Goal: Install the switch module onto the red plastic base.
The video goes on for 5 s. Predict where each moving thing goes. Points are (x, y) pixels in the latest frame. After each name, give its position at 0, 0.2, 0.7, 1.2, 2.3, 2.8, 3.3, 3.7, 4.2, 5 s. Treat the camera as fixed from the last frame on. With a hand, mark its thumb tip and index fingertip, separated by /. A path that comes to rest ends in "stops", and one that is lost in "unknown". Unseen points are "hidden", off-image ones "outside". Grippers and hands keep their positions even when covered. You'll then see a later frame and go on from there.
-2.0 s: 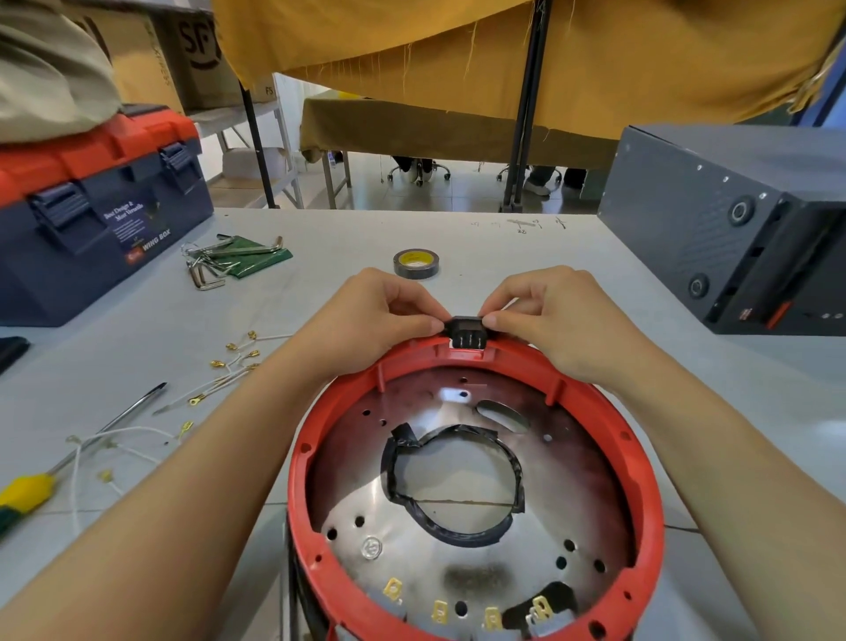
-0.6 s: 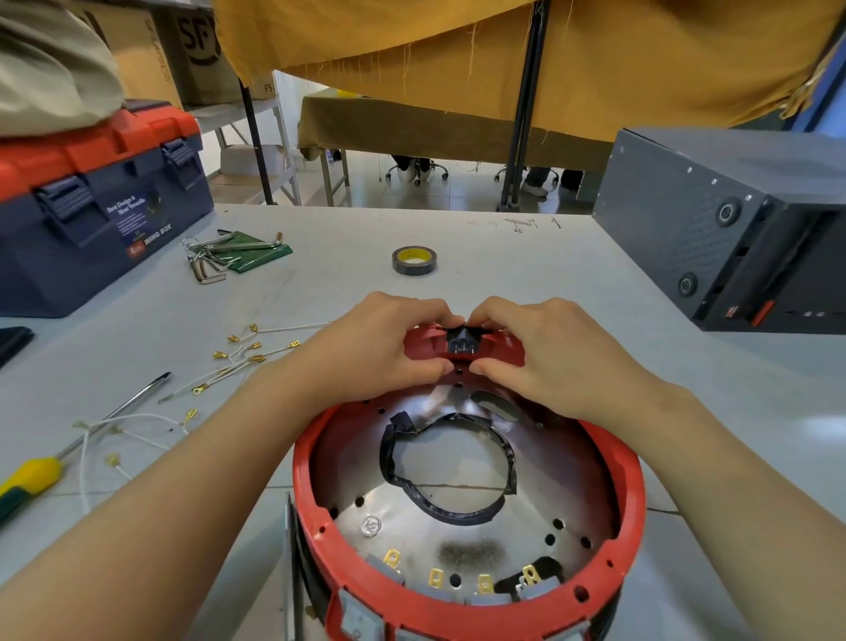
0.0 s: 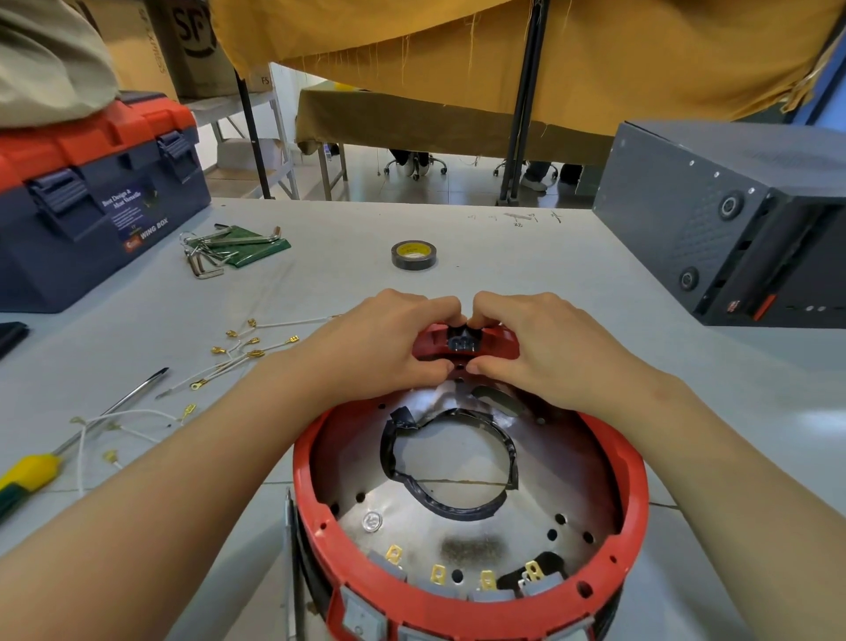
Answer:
round red plastic base: (468, 478) (469, 479) (467, 484) (467, 481) (466, 480) (466, 479) (466, 494) (464, 517) (498, 496) (469, 507)
black socket module: (463, 340) (462, 340) (462, 342) (463, 340) (464, 341) (464, 341) (466, 347) (546, 405) (647, 477) (534, 605)
left hand: (454, 361)/(460, 330) (454, 362)/(459, 332) (443, 354)/(453, 330) (451, 358)/(468, 321) (438, 339)/(456, 324) (426, 337)/(458, 310) (340, 418)/(332, 403) (399, 371)/(422, 341) (376, 376)/(368, 354) (390, 344)/(415, 329)
right hand: (460, 362)/(470, 332) (462, 361)/(473, 334) (463, 358)/(479, 337) (464, 356)/(465, 313) (475, 347)/(463, 326) (486, 332)/(458, 315) (526, 340)/(478, 314) (494, 374)/(481, 322) (530, 333)/(534, 336) (477, 351)/(458, 326)

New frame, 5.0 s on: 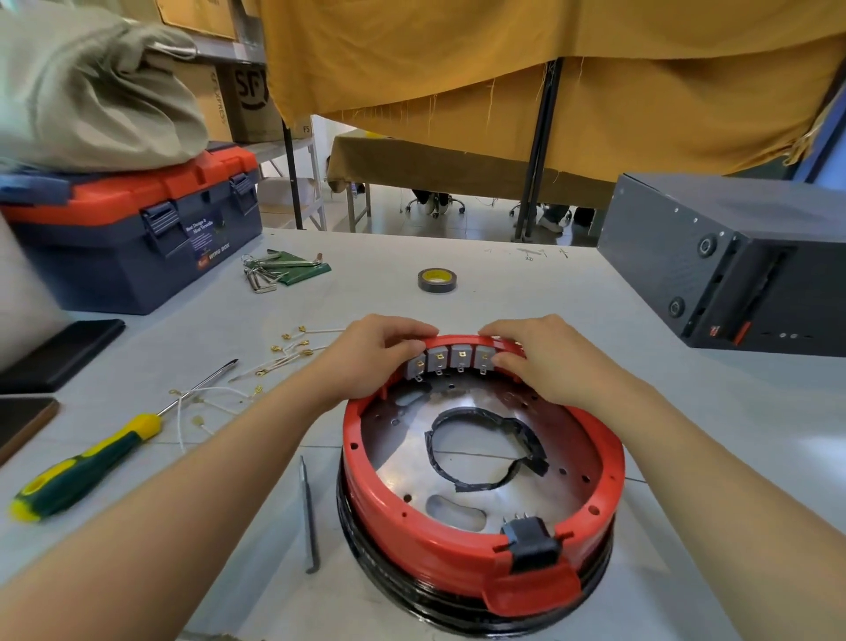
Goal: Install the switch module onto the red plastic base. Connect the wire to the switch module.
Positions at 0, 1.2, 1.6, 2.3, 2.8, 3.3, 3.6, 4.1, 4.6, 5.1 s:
black socket module: (530, 542) (476, 531) stops
branched white wire harness: (211, 399) (230, 445) (233, 445) (218, 441) (219, 444) (216, 427) (220, 428) (224, 440) (234, 444) (234, 444)
left hand: (422, 341)/(441, 332) (254, 409)/(269, 396) (269, 406)/(274, 403) (267, 394)/(275, 383) (263, 402)/(281, 393) (258, 382)/(260, 373) (258, 384)/(256, 376) (256, 392)/(265, 392) (254, 370)/(270, 363) (230, 352)/(254, 356)
right hand: (490, 351)/(475, 332) (438, 416)/(419, 343) (438, 418)/(420, 346) (437, 416)/(421, 352) (438, 419)/(421, 357) stops

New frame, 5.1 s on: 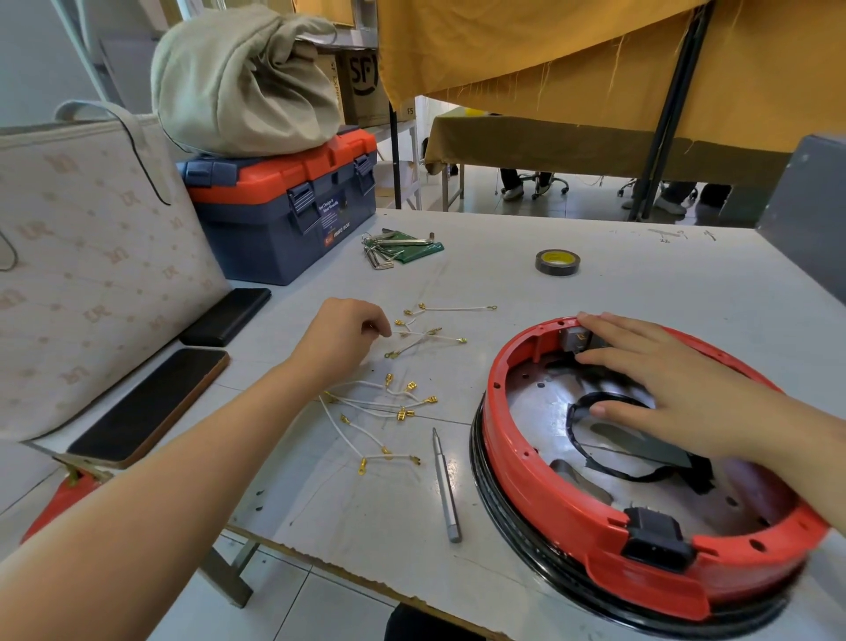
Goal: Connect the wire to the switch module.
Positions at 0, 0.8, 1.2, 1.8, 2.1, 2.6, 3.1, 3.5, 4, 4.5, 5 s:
round red plastic base: (642, 449) (642, 449) (642, 449) (642, 449) (642, 449) (642, 449) (642, 449) (642, 449) (622, 468) (620, 469) (612, 470)
black socket module: (657, 538) (657, 538) (657, 538) (657, 538) (657, 538) (657, 538) (657, 538) (657, 538) (569, 539) (538, 512) (529, 513)
single white wire: (410, 332) (396, 321) (393, 311) (532, 301) (607, 307) (646, 345) (611, 369) (549, 374) (526, 385) (526, 395) (522, 413)
left hand: (364, 323)/(384, 328) (372, 294)/(384, 294) (361, 274)/(381, 277) (465, 307)/(477, 296) (524, 330)/(543, 324) (619, 379)/(634, 375) (650, 299)/(659, 290) (601, 290)/(604, 300) (586, 316)/(589, 316) (602, 356)/(604, 360) (595, 373)/(600, 369)
right hand: (578, 404)/(558, 346) (580, 402)/(559, 347) (578, 400)/(559, 346) (597, 333)/(590, 298) (645, 298)/(646, 283) (682, 280)/(693, 285) (627, 312)/(640, 324) (647, 309)/(635, 285) (647, 357)/(635, 335) (657, 352)/(657, 344) (629, 367)/(607, 322)

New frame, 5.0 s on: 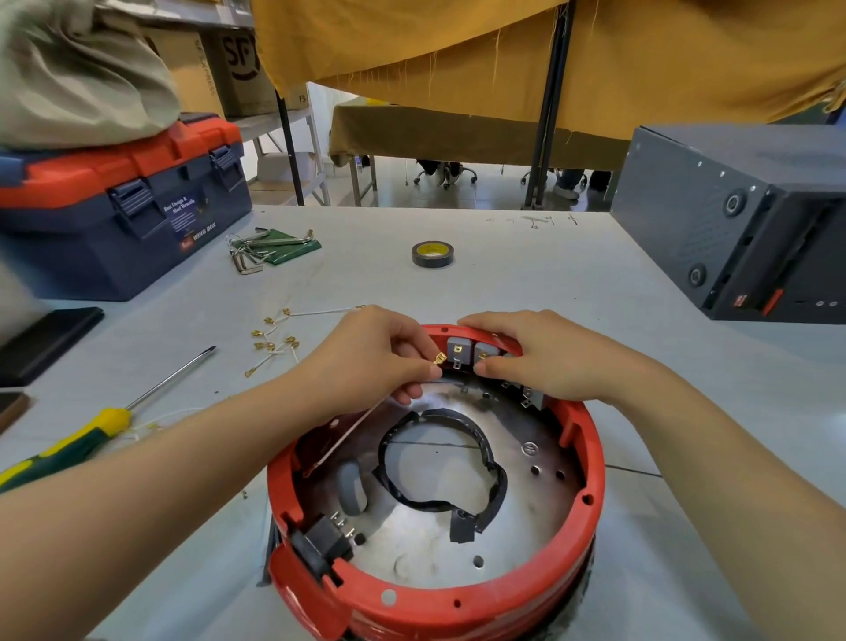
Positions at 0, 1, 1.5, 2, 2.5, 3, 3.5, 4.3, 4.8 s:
round red plastic base: (435, 473) (435, 468) (435, 470) (436, 471) (436, 471) (436, 473) (443, 471) (453, 466) (456, 464)
single white wire: (357, 423) (410, 437) (417, 435) (418, 435) (417, 430) (418, 426) stops
left hand: (435, 369)/(437, 366) (446, 364)/(446, 375) (448, 365)/(454, 371) (452, 365)/(460, 370) (456, 361)/(463, 365) (458, 359)/(465, 354) (382, 334)/(392, 340) (281, 351)/(290, 344) (270, 330)/(278, 322)
right hand: (468, 360)/(452, 315) (452, 314)/(430, 320) (453, 316)/(431, 320) (452, 318)/(431, 323) (456, 321)/(431, 324) stops

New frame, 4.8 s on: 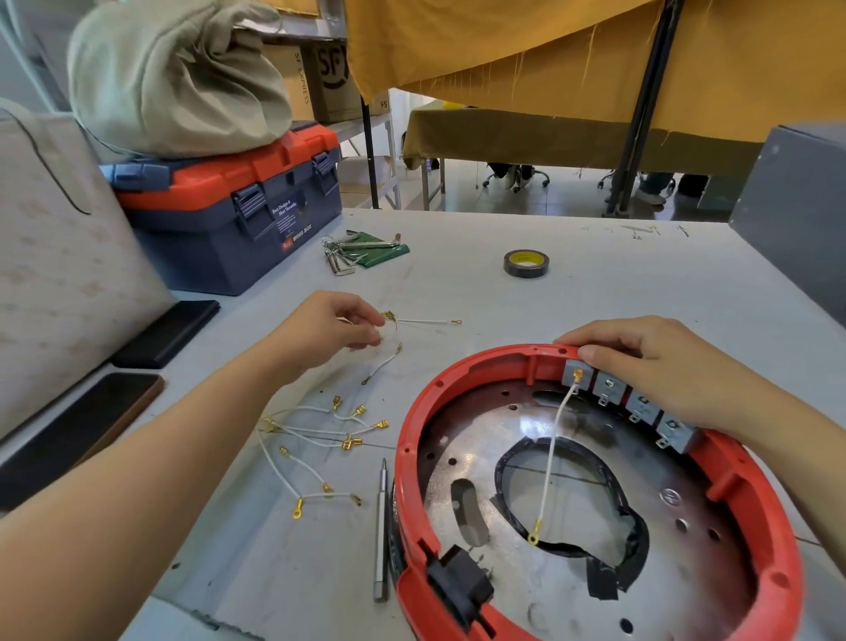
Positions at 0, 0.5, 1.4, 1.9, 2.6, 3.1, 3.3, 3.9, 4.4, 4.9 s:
round red plastic base: (588, 505) (592, 507) (589, 501) (583, 520) (583, 520) (583, 520) (583, 520) (583, 520) (583, 520) (562, 510)
black socket module: (460, 583) (460, 585) (457, 582) (458, 581) (458, 581) (458, 581) (458, 581) (458, 581) (458, 581) (436, 568)
white daisy-chain wire with gold terminals: (391, 319) (385, 320) (394, 309) (507, 298) (625, 394) (641, 406) (636, 418) (643, 418) (652, 427) (630, 452)
left hand: (373, 335)/(381, 327) (360, 325)/(367, 317) (379, 315)/(373, 303) (482, 285)/(490, 247) (570, 358)/(590, 349) (571, 384)/(579, 349) (570, 375)/(564, 351) (570, 373)/(574, 369) (574, 384)/(584, 382) (573, 402)/(576, 399)
right hand: (576, 350)/(546, 347) (573, 351)/(546, 349) (574, 348)/(547, 347) (583, 315)/(561, 312) (600, 355)/(606, 357) (622, 369)/(621, 372) (622, 375)/(623, 382) (625, 379)/(620, 375) (628, 396)/(618, 399) (573, 367)/(551, 333)

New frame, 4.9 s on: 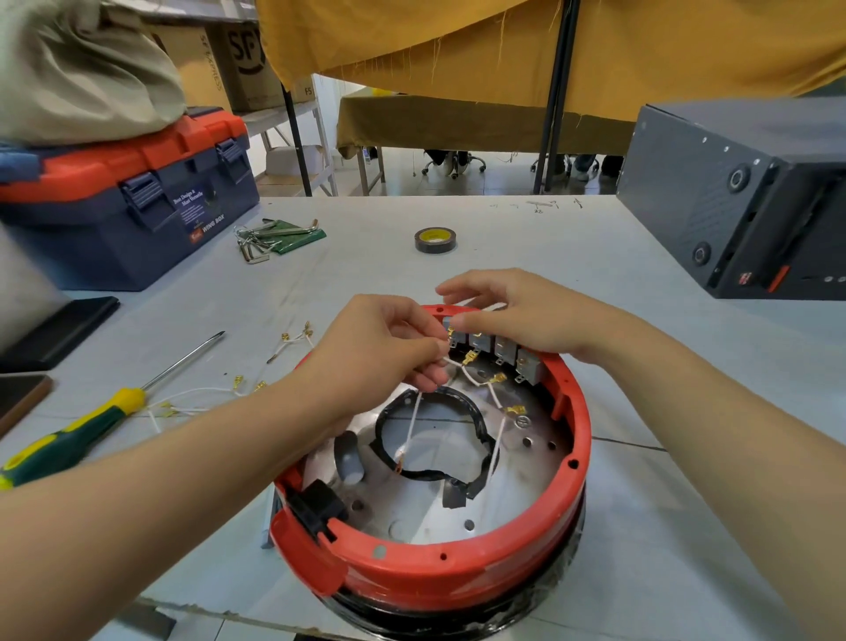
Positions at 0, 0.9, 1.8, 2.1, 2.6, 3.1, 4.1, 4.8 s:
round red plastic base: (431, 444) (401, 452) (402, 442) stops
white daisy-chain wire with gold terminals: (492, 389) (476, 429) (479, 413) (486, 401) (492, 394) (491, 393) (486, 398) (487, 401)
left hand: (440, 351)/(441, 347) (450, 375)/(441, 365) (451, 368)/(455, 373) (456, 364)/(461, 369) (459, 364)/(464, 367) (460, 363)/(466, 365) (460, 375)/(465, 382) (484, 372)/(481, 381)
right hand: (445, 321)/(430, 294) (457, 320)/(445, 312) (451, 311)/(455, 314) stops

